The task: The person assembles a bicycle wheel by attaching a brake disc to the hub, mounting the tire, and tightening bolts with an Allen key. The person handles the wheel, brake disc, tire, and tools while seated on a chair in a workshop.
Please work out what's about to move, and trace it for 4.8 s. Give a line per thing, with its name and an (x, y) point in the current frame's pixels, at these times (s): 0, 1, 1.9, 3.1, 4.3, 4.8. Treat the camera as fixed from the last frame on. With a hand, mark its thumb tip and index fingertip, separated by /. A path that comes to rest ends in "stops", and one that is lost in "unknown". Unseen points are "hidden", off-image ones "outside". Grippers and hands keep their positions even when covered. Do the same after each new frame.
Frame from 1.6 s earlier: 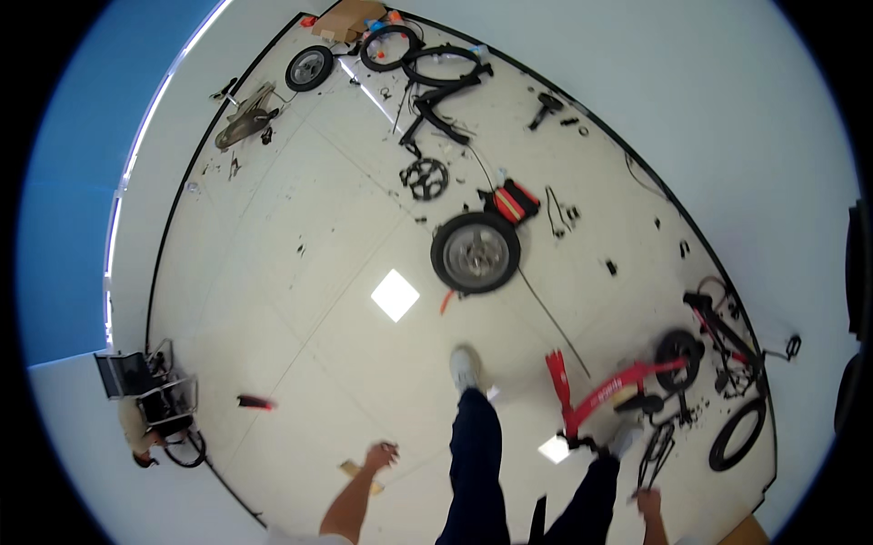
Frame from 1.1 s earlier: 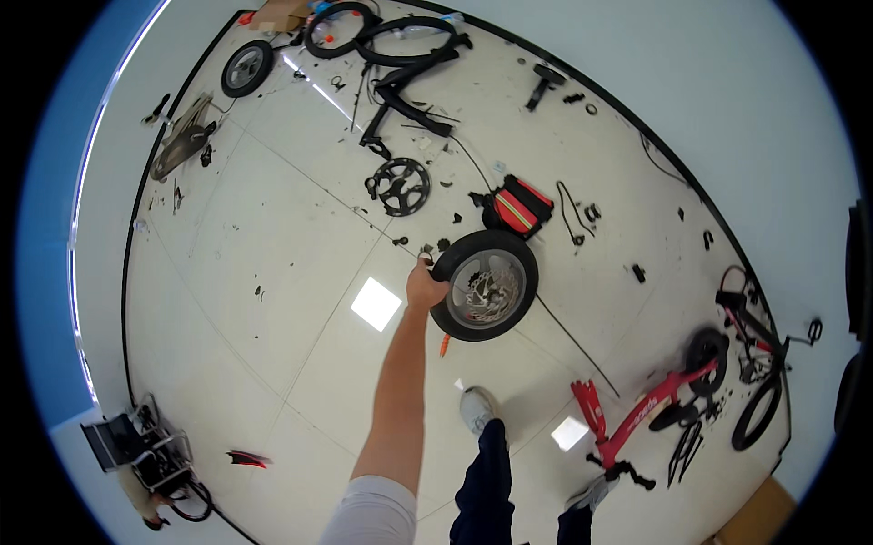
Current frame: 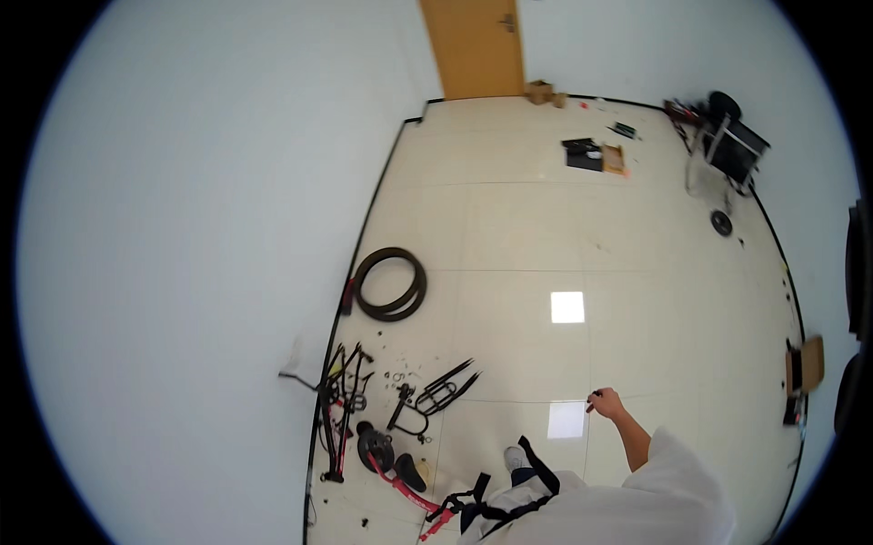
small wheel with black tire and brake disc: hidden (744, 88) (785, 117) (803, 125) (824, 202) (822, 213)
black Allen key: (593, 399) (775, 97) (798, 115) (815, 124) hidden hidden
left hand: (395, 541)/(386, 542) (738, 67)/(740, 68) (782, 92)/(784, 97) (807, 106)/(808, 111) (836, 197)/(835, 197) (836, 210)/(833, 211)
right hand: (591, 397)/(591, 402) (777, 98)/(774, 101) (798, 116)/(799, 117) (815, 123)/(816, 126) (832, 192)/(831, 192) (830, 199)/(829, 198)

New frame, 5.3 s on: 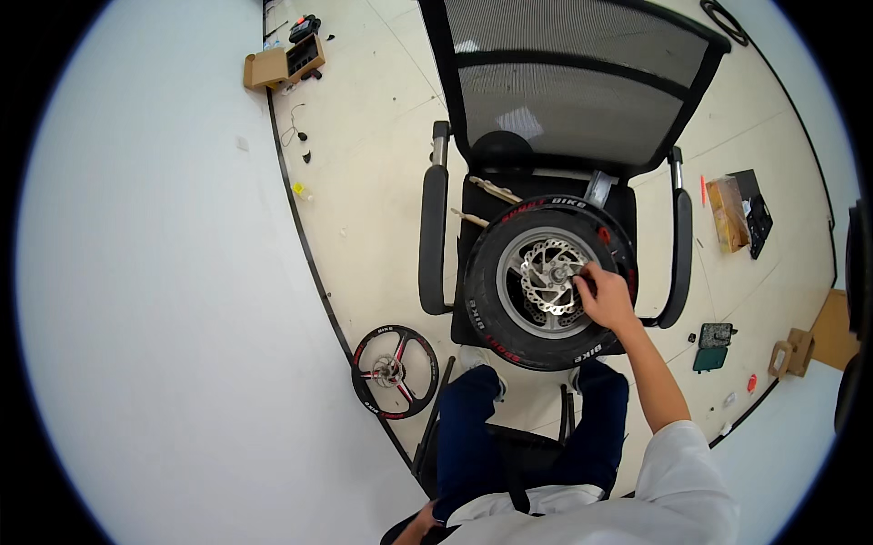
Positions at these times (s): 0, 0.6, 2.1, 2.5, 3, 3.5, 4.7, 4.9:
black Allen key: (578, 274) (589, 269) (579, 308) (599, 310) (576, 271) (565, 275) (556, 310) (558, 312)
left hand: (444, 501)/(450, 501) (465, 477)/(466, 475) (442, 507)/(438, 494) (567, 365)/(542, 335) (579, 304)/(562, 253) (572, 310)/(556, 259) (490, 306)/(480, 291) (488, 306)/(491, 295)
right hand: (580, 280)/(586, 276) (590, 278)/(596, 274) (574, 313)/(577, 302) (602, 316)/(604, 307) (580, 279)/(587, 279) (569, 282)/(581, 280) (557, 317)/(565, 314) (562, 318)/(567, 312)

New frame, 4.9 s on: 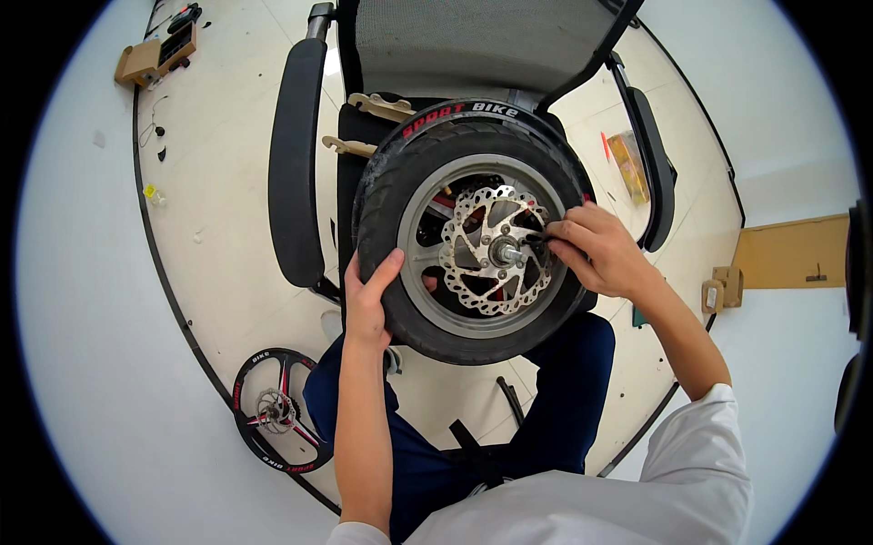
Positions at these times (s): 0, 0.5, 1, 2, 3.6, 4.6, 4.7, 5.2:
black Allen key: (537, 238) (536, 246) (537, 242) (530, 238) (564, 197) (531, 211) (527, 211) (558, 223)
left hand: (400, 250)/(399, 238) (407, 218)/(402, 220) (429, 234)/(407, 216) (419, 231)/(402, 218) (425, 228)/(381, 181) (389, 218)/(367, 206) (388, 222)/(366, 213) (409, 235)/(374, 224)
right hand: (548, 248)/(556, 235) (540, 252)/(551, 238) (538, 255)/(570, 239) (535, 248)/(565, 233) (570, 132)/(561, 139) (534, 184)/(548, 195) (531, 182)/(547, 193) (569, 202)/(582, 220)

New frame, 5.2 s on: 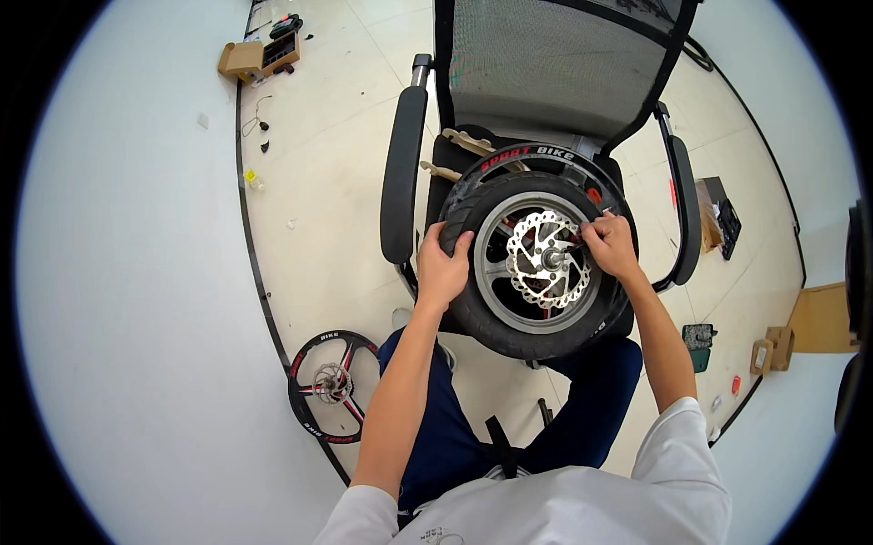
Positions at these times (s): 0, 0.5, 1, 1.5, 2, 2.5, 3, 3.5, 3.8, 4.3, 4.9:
small wheel with black tire and brake disc: (536, 264) (528, 286) (535, 296) (542, 294) (556, 290) (561, 287) (561, 281) (564, 294) (567, 259) (554, 279) (550, 275)
black Allen key: (574, 241) (591, 276) (593, 289) (589, 287) (605, 295) (602, 305) (595, 321) (587, 322) (599, 301) (595, 308) (590, 307)
left hand: (469, 235)/(448, 227) (484, 287)/(480, 273) (486, 300)/(473, 285) (492, 303)/(476, 281) (522, 302)/(489, 268) (522, 315)/(498, 293) (515, 331)/(505, 312) (532, 326)/(528, 308) (537, 316)/(529, 290) (536, 339)/(525, 310) (535, 340)/(522, 308)
right hand: (581, 226)/(593, 242) (600, 253)/(610, 269) (605, 269)/(611, 297) (576, 297)/(600, 303) (615, 291)/(613, 305) (610, 307)/(604, 319) (601, 317)/(597, 336) (596, 317)/(589, 336) (607, 297)/(600, 318) (606, 301)/(598, 320) (596, 301)/(589, 318)

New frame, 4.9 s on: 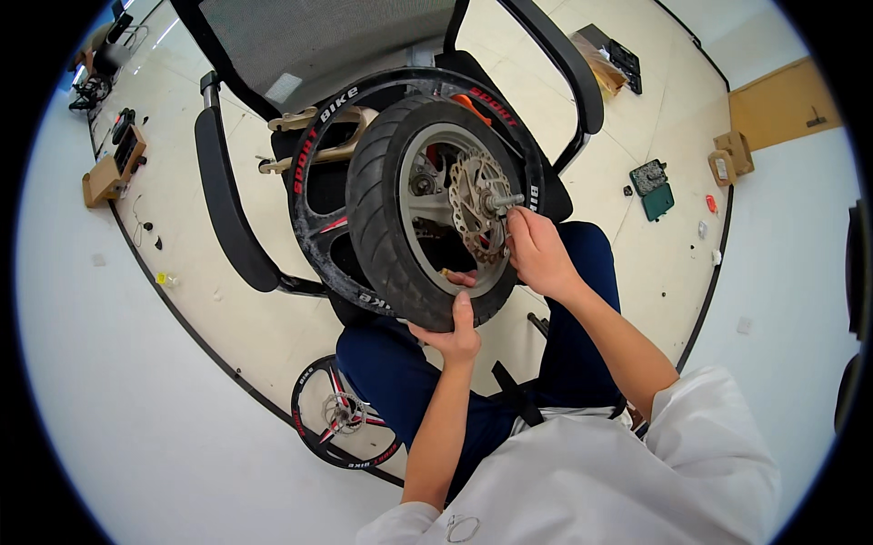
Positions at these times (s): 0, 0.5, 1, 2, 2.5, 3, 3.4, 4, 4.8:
small wheel with black tire and brake disc: (434, 213) (416, 223) (411, 229) (405, 234) (412, 230) (419, 222) (427, 213) (434, 203) (431, 200)
black Allen key: (505, 221) (486, 230) (484, 233) (480, 239) (480, 239) hidden hidden hidden (506, 211)
left hand: (461, 296)/(424, 269) (451, 297)/(403, 277) (446, 298)/(405, 276) (442, 297)/(405, 278) (447, 294)/(406, 275) (452, 292)/(408, 272) (460, 291)/(406, 271) (464, 286)/(419, 256) (463, 284)/(422, 253)
right hand: (508, 209)/(512, 234) (489, 221)/(496, 243) (488, 230)/(486, 261) (479, 224)/(483, 248) (482, 218)/(481, 236) (486, 218)/(492, 247) (496, 211)/(502, 233) (502, 217)/(512, 211) (523, 191)/(520, 175)

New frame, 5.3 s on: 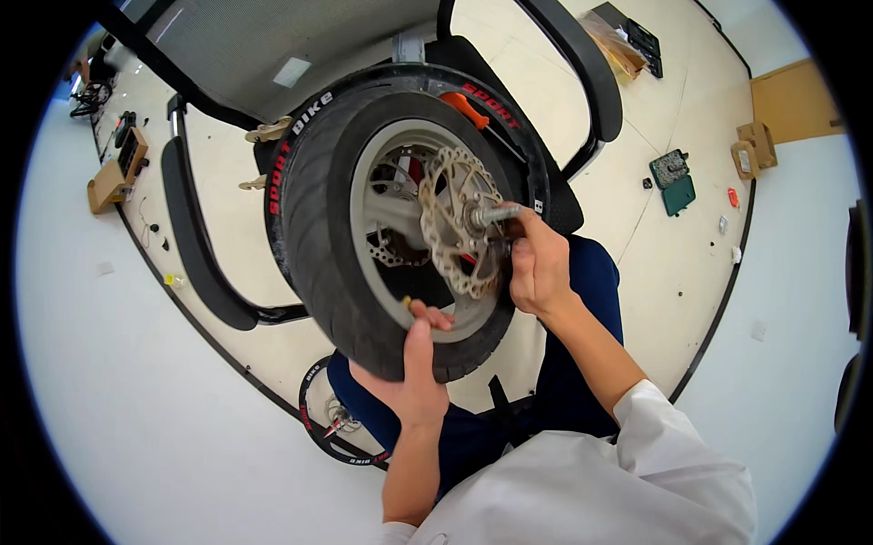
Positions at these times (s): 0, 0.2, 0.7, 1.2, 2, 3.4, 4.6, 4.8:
small wheel with black tire and brake disc: (405, 234) (444, 205) (497, 147) (481, 271) outside (328, 387) (290, 415) (294, 411)
black Allen key: (503, 238) hidden hidden hidden (369, 448) (370, 308) (382, 423) (382, 417)
orange-handled screwdriver: (468, 112) (468, 112) (468, 112) (468, 112) (468, 112) (468, 112) (475, 139) (487, 162)
left hand: (421, 323)/(388, 292) (437, 227)/(417, 211) (472, 108)/(475, 117) (469, 99)/(470, 147) outside (256, 324)/(283, 337) (227, 363)/(257, 374) (230, 365)/(259, 371)
right hand: (510, 235)/(502, 208) (520, 204)/(516, 190) (532, 150)/(541, 149) (555, 192)/(552, 191) (406, 460)/(406, 414) (376, 318)/(392, 311) (478, 208)/(490, 196) (504, 250)/(506, 244)

